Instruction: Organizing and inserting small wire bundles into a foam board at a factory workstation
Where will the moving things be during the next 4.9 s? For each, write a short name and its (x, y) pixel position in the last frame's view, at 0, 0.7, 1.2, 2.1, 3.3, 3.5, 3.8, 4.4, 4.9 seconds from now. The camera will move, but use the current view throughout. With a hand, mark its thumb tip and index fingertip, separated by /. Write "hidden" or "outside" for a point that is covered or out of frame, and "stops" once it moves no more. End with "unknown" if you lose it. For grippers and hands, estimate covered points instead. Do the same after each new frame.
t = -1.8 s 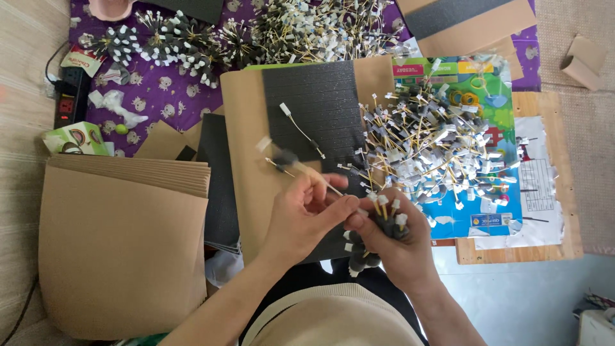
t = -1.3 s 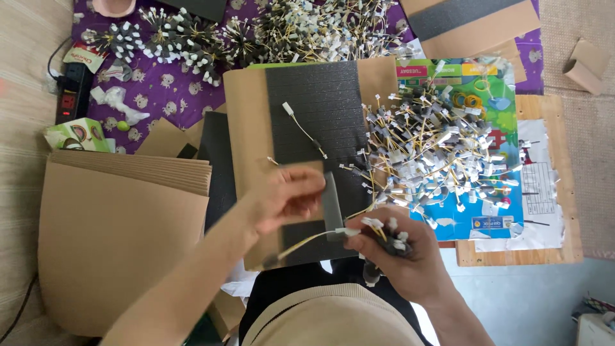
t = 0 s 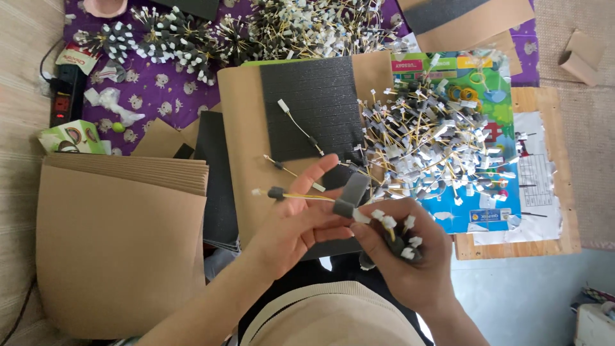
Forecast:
bunch of foam-wrapped yellow wires: (392, 240) (394, 242) (384, 253) (372, 222) (365, 218) (376, 216) (381, 224) (380, 228) (387, 230)
yellow wire with white connectors: (292, 173) (292, 173) (292, 173) (295, 181) (322, 182) (327, 177) (335, 183) (332, 176) (332, 170)
dark gray foam strip: (351, 195) (351, 215) (345, 231) hidden hidden hidden hidden hidden hidden
dark gray foam strip: hidden hidden hidden hidden (226, 192) (269, 208) (330, 207) (337, 217) (342, 212)
left hand: (333, 203)/(334, 160) (346, 237)/(334, 167) (350, 242)/(334, 184) (307, 185)/(305, 186) (190, 182)/(204, 182) (281, 208)/(275, 180) (336, 205)/(323, 177) (348, 201)/(324, 191) (331, 190)/(339, 200)
right hand: (359, 226)/(367, 217) (369, 216)/(367, 222) (363, 218)/(357, 232) (354, 198)/(353, 195) (348, 193)/(346, 186) (357, 191)/(356, 178) (367, 194)/(360, 180) (354, 211)/(360, 200) (367, 209)/(373, 203)

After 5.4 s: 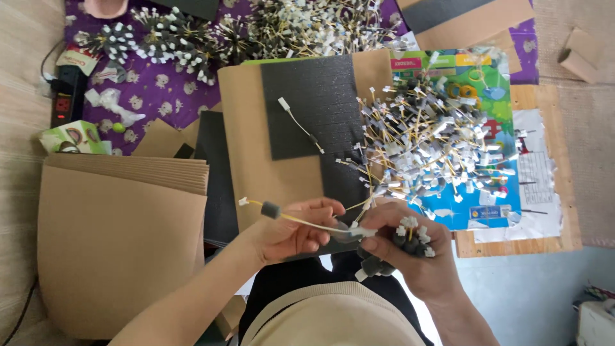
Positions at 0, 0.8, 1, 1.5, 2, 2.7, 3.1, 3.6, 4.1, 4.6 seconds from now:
bunch of foam-wrapped yellow wires: (396, 246) (399, 236) (406, 229) (402, 228) (398, 225) (400, 246) (406, 238) (391, 244) (392, 228) (385, 224)
yellow wire with white connectors: (306, 221) (326, 195) (338, 177) (331, 168) (309, 199) (300, 199) (306, 222) (296, 229) (336, 182) hidden
dark gray foam strip: (344, 233) (362, 216) (367, 211) (368, 180) (355, 194) (351, 208) (359, 219) (347, 221) (332, 227) hidden
left hand: (330, 213)/(341, 212) (370, 254)/(374, 217) (363, 251)/(358, 245) (360, 203)/(374, 193) (356, 218)/(362, 176) (347, 193)/(370, 194) (366, 245)/(375, 200) (355, 237)/(356, 210) (357, 229)/(331, 235) (330, 237)/(348, 245)
right hand: (366, 241)/(367, 231) (370, 223)/(373, 216) (385, 210)/(393, 202) (378, 217)/(391, 203) (371, 204)/(370, 208) (359, 237)/(367, 228) (377, 220)/(379, 212) (368, 216)/(363, 217) (394, 185)/(364, 185) (384, 193)/(386, 189)

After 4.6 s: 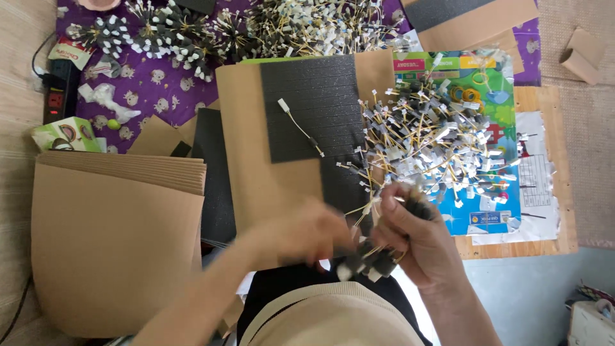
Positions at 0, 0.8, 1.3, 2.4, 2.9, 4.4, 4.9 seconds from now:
bunch of foam-wrapped yellow wires: (386, 235) (373, 231) (358, 230) (380, 237) (378, 237) (395, 254) (396, 254)
yellow wire with white connectors: (301, 128) (320, 175) (324, 183) (319, 186) (319, 188) (321, 201) (314, 223)
dark gray foam strip: hidden hidden hidden (325, 242) (344, 226) (359, 217) (355, 219)
left hand: (329, 245)/(348, 254) (306, 156)/(312, 150) (324, 245)/(325, 233) (350, 222)/(330, 200) (355, 208)/(321, 210) (350, 228)/(361, 221) (353, 248)/(361, 196)
right hand: (385, 204)/(387, 200) (350, 202)/(344, 195) (339, 205)/(341, 202) (359, 223)/(356, 214) (349, 227)/(352, 219) (381, 224)/(385, 223) (370, 233)/(373, 226)

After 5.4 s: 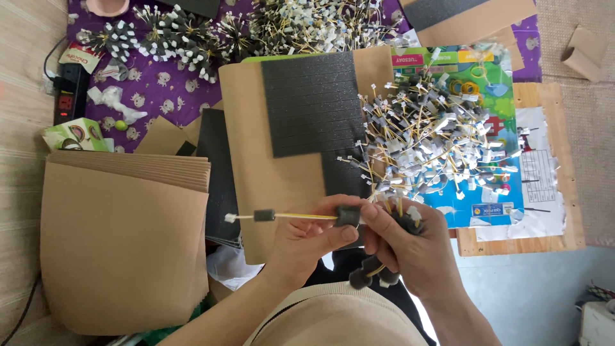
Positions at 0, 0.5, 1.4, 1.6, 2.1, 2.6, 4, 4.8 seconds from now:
bunch of foam-wrapped yellow wires: (392, 242) (419, 228) (375, 200) (381, 206) (391, 232) (362, 236) (392, 244) (383, 257)
yellow wire with white connectors: hidden hidden (330, 171) (330, 187) (352, 199) (321, 211) (337, 188) (309, 231)
yellow wire with white connectors: hidden hidden (310, 196) (298, 189) (334, 179) (323, 174) stops
dark gray foam strip: hidden hidden hidden hidden hidden hidden (338, 248) (347, 209)
left hand: (354, 233)/(357, 203) (375, 257)/(369, 243) (318, 180)/(320, 183) (318, 197)/(318, 195) (331, 217)/(325, 206) (327, 252)/(325, 238) (362, 216)/(337, 209) (343, 192)/(351, 213)
right hand: (367, 206)/(369, 236) (404, 210)/(403, 200) (353, 173)/(355, 177) (354, 180)/(357, 184) (393, 203)/(381, 213) (348, 209)/(349, 204) (367, 226)/(371, 219) (355, 258)/(344, 247)

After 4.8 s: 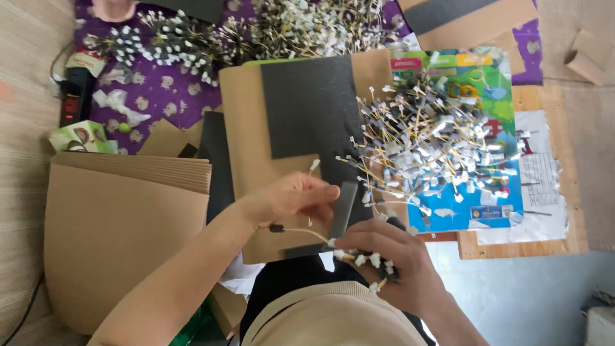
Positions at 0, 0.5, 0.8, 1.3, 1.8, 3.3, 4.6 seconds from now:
bunch of foam-wrapped yellow wires: (377, 258) (392, 242) (398, 235) (395, 237) (392, 238) (377, 224) (365, 226)
yellow wire with white connectors: (304, 231) (328, 211) (331, 192) (327, 183) (308, 210) hidden hidden
dark gray foam strip: (342, 210) (352, 214) (359, 223) (360, 207) (351, 210) hidden hidden
left hand: (338, 193)/(347, 214) (346, 216)/(347, 212) (341, 239)/(354, 239) (353, 229)/(365, 210) (352, 235)/(364, 192) (370, 189)/(371, 178) (378, 187)/(378, 180)
right hand: (349, 258)/(338, 247) (367, 224)/(375, 221) (381, 210)/(386, 210) (372, 220)/(385, 214) (365, 223)/(371, 214) (374, 194)/(361, 192) (377, 182)/(358, 175)

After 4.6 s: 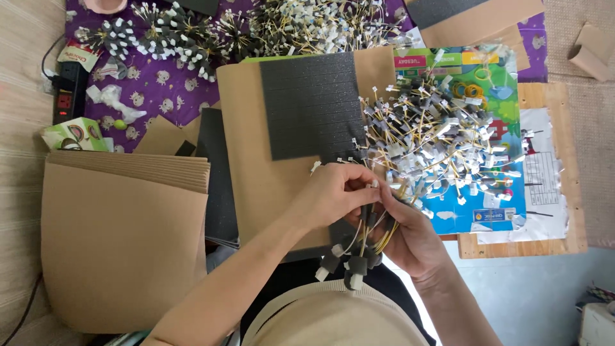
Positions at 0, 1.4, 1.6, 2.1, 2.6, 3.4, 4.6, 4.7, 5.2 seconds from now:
bunch of foam-wrapped yellow wires: (367, 235) (364, 228) (371, 227) (377, 236) (373, 225) (375, 239) (371, 235) (368, 236) (365, 240)
left hand: (382, 196)/(381, 188) (369, 207)/(368, 201) (383, 196)/(382, 188) (394, 192)/(396, 161) (378, 176)/(380, 164) (385, 190)/(386, 182) (373, 187)/(367, 184) (373, 190)/(368, 190) (386, 198)/(377, 200)
right hand: (380, 190)/(360, 182) (371, 187)/(355, 172) (380, 196)/(355, 188) (361, 220)/(356, 211) (377, 190)/(358, 188) (354, 230)/(338, 224) (379, 207)/(367, 196) (377, 209)/(362, 195) (388, 195)/(379, 185)

